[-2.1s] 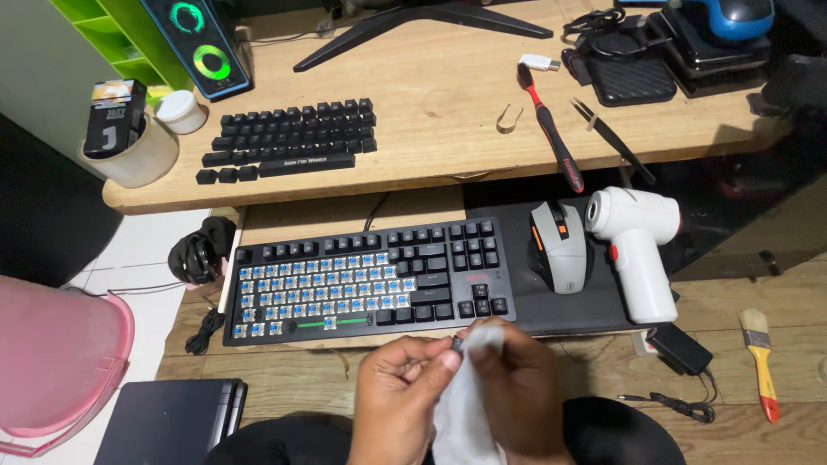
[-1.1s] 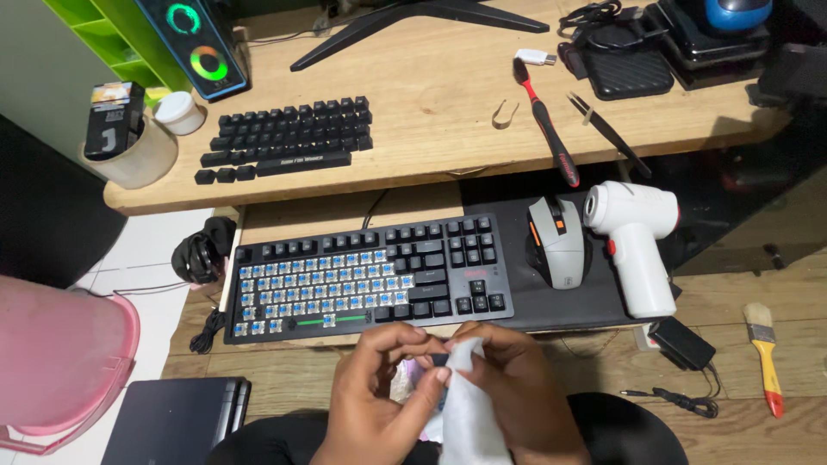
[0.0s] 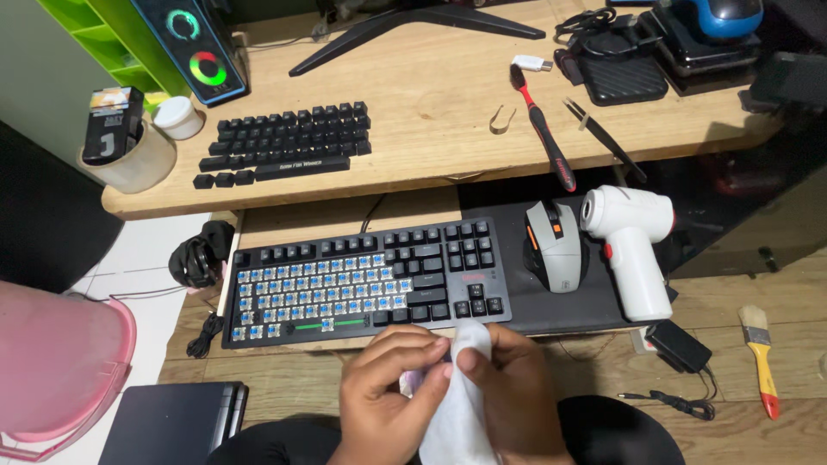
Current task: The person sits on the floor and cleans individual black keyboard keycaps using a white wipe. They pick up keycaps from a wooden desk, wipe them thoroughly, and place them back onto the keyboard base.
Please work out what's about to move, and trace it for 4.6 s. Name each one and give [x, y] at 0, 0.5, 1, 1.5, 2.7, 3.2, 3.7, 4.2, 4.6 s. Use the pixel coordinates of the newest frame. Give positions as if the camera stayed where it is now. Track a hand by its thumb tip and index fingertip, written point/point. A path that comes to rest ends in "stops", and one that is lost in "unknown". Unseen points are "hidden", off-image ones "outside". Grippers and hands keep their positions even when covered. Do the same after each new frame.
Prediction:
white wipe: [459, 407] [459, 413] [458, 408] [463, 414] [457, 416] [506, 389] [504, 383] [500, 381] [475, 391]
small black keycap: [448, 354] [441, 356] [439, 353] [429, 345] hidden [402, 285] [409, 280] stops
left hand: [450, 366]/[443, 347] [436, 369]/[431, 336] [441, 367]/[432, 344] [424, 358]/[414, 322] [429, 379]/[422, 353] [397, 298]/[394, 287] [408, 291]/[404, 283] [400, 293]/[405, 291] [424, 352]/[408, 326]
right hand: [466, 354]/[456, 349] [462, 361]/[453, 351] [456, 357]/[450, 351] [458, 363]/[451, 349] [456, 368]/[453, 349] [533, 311]/[530, 313] [535, 314]/[536, 305] [531, 315]/[531, 304] [481, 355]/[461, 329]

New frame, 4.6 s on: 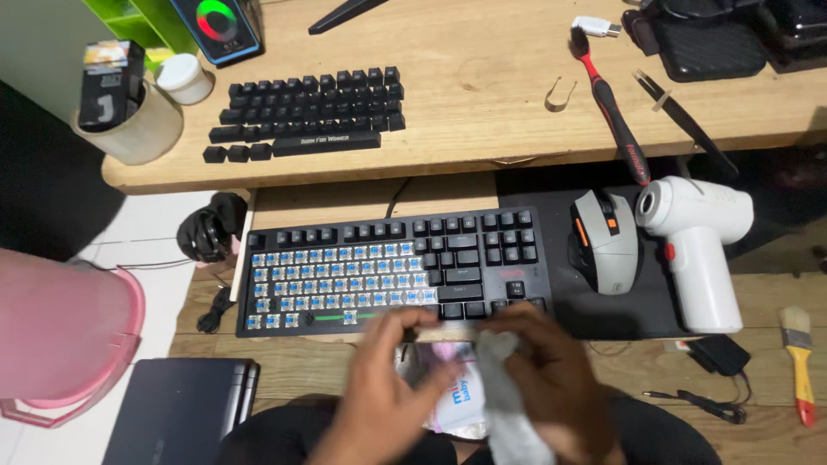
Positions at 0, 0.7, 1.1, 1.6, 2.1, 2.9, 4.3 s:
white wipe: [507, 400] [431, 331] [436, 322] [476, 420] [525, 361] [538, 367] [519, 395]
left hand: [454, 362]/[436, 332] [434, 274]/[404, 281] [440, 286]/[407, 296] [445, 394]/[441, 385] [371, 159]/[361, 142] [395, 132]/[393, 130] [503, 388]/[472, 354]
right hand: [514, 360]/[491, 330] [476, 358]/[471, 343] [488, 356]/[482, 338] [480, 402]/[467, 366] [528, 341]/[521, 333] [539, 327]/[529, 322] [513, 355]/[487, 358]

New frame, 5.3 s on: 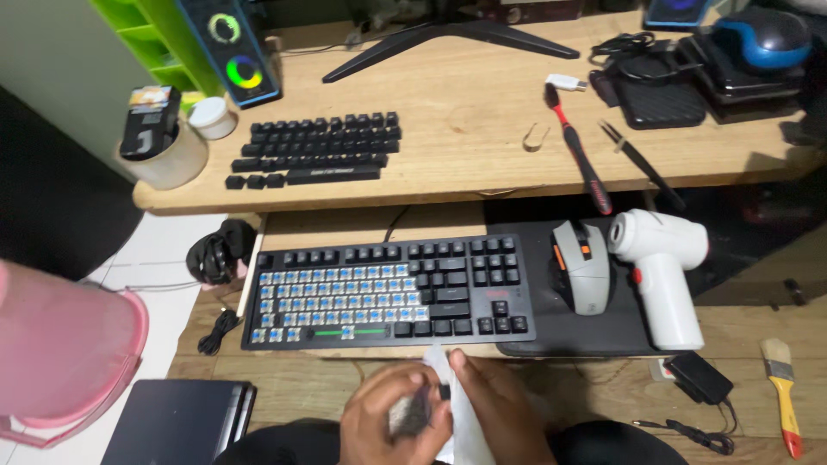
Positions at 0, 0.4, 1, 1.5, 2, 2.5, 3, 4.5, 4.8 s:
white wipe: [463, 420] [455, 421] [421, 438] [443, 421] [443, 440] [441, 431] [446, 430] [464, 424] [454, 427]
small black keycap: [443, 391] [418, 376] [398, 383] [400, 394] [414, 393] [414, 383] hidden [414, 371] [418, 374]
left hand: [449, 402]/[407, 372] [418, 388]/[389, 343] [399, 418]/[394, 397] [406, 407]/[391, 389] [410, 405]/[408, 381] [415, 394]/[406, 370] [427, 397]/[424, 378] [414, 387]/[384, 359] [419, 387]/[400, 359]
right hand: [463, 360]/[447, 372] [447, 374]/[432, 372] [417, 410]/[422, 417] [448, 365]/[429, 370] [432, 407]/[434, 402] [441, 380]/[425, 373] [437, 383]/[430, 376] [455, 362]/[439, 361] [441, 364]/[433, 379]

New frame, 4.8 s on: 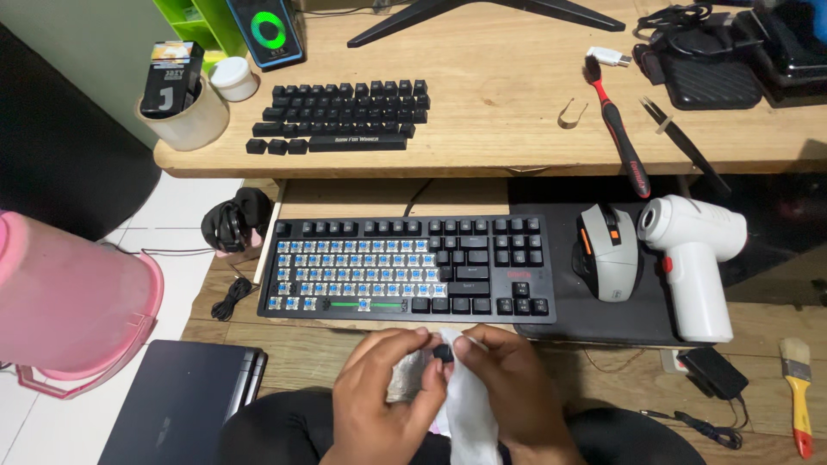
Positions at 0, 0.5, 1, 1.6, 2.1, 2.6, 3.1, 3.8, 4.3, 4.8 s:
white wipe: [470, 407] [462, 402] [540, 379] [545, 383] [544, 379] [493, 390] [440, 374] [445, 338] [462, 406] [487, 372]
small black keycap: [442, 351] [439, 351] [402, 315] [437, 286] stops
left hand: [440, 364]/[424, 335] [440, 368]/[424, 339] [398, 326]/[390, 305] [432, 295]/[429, 289] [444, 327]/[438, 287] [450, 365]/[432, 325] [426, 297]/[414, 297] [440, 286]/[417, 289] [443, 381]/[426, 369] [434, 353]/[420, 344]
right hand: [460, 344]/[451, 358] [461, 338]/[448, 345] [576, 306]/[558, 311] [585, 310]/[565, 308] [581, 312]/[563, 307] [486, 343]/[478, 345] [449, 367]/[456, 336] [453, 364]/[468, 361] [451, 376]/[452, 367] [501, 340]/[496, 339]

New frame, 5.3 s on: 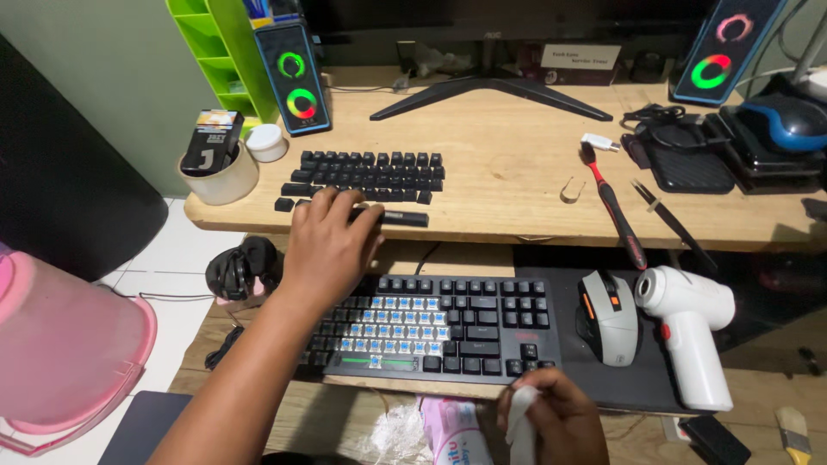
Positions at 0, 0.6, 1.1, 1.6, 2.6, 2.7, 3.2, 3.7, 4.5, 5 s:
white wipe: [521, 426] [517, 445] [475, 463] outside outside outside outside outside outside outside
black spacebar keycap: [385, 216] [468, 372] [417, 380] [462, 442] [419, 435] [419, 435] [416, 430] [441, 451] [450, 434] [439, 413]
left hand: [379, 236]/[378, 207] [439, 380]/[447, 356] [411, 394]/[426, 378] [453, 451]/[466, 438] [412, 430]/[426, 433] [414, 430]/[426, 433] [409, 423]/[421, 426] [446, 436]/[460, 434] [437, 428]/[458, 426] [427, 412]/[443, 418]
right hand: [526, 398]/[521, 389] [521, 399]/[505, 368] [468, 418]/[459, 394] [472, 437]/[488, 435] [476, 433]/[473, 431] [470, 458]/[466, 436] [496, 454]/[490, 443] [466, 421]/[477, 430] [455, 452]/[485, 448] outside

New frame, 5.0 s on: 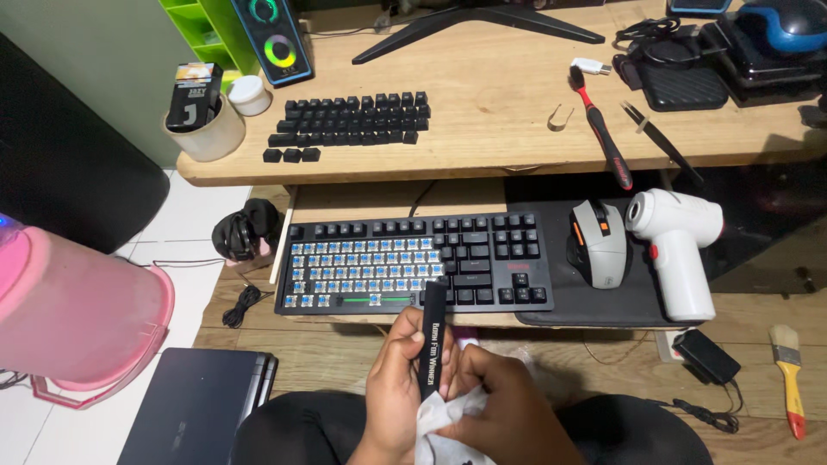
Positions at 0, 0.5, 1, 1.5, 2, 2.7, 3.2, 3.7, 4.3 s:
white wipe: [447, 426] [506, 370] [470, 398] [458, 379] [428, 390] [511, 392] [478, 425] [483, 425] [487, 395]
black spacebar keycap: [433, 342] [458, 362] [447, 374] [437, 376] [429, 347] [414, 340] [453, 383] [458, 380] [437, 364]
left hand: [416, 338]/[431, 342] [446, 366]/[455, 370] [436, 372]/[440, 335] [438, 349]/[443, 357] [420, 328]/[427, 330] [428, 341]/[439, 330] [459, 399]/[471, 361] [460, 395]/[464, 355] [421, 340]/[444, 348]
right hand: [440, 435]/[468, 400] [509, 324]/[501, 316] [460, 363]/[451, 353] [458, 348]/[456, 342] [432, 378]/[447, 364] [506, 357]/[506, 358] [478, 396]/[484, 372] [473, 398]/[473, 379] [494, 343]/[484, 328]

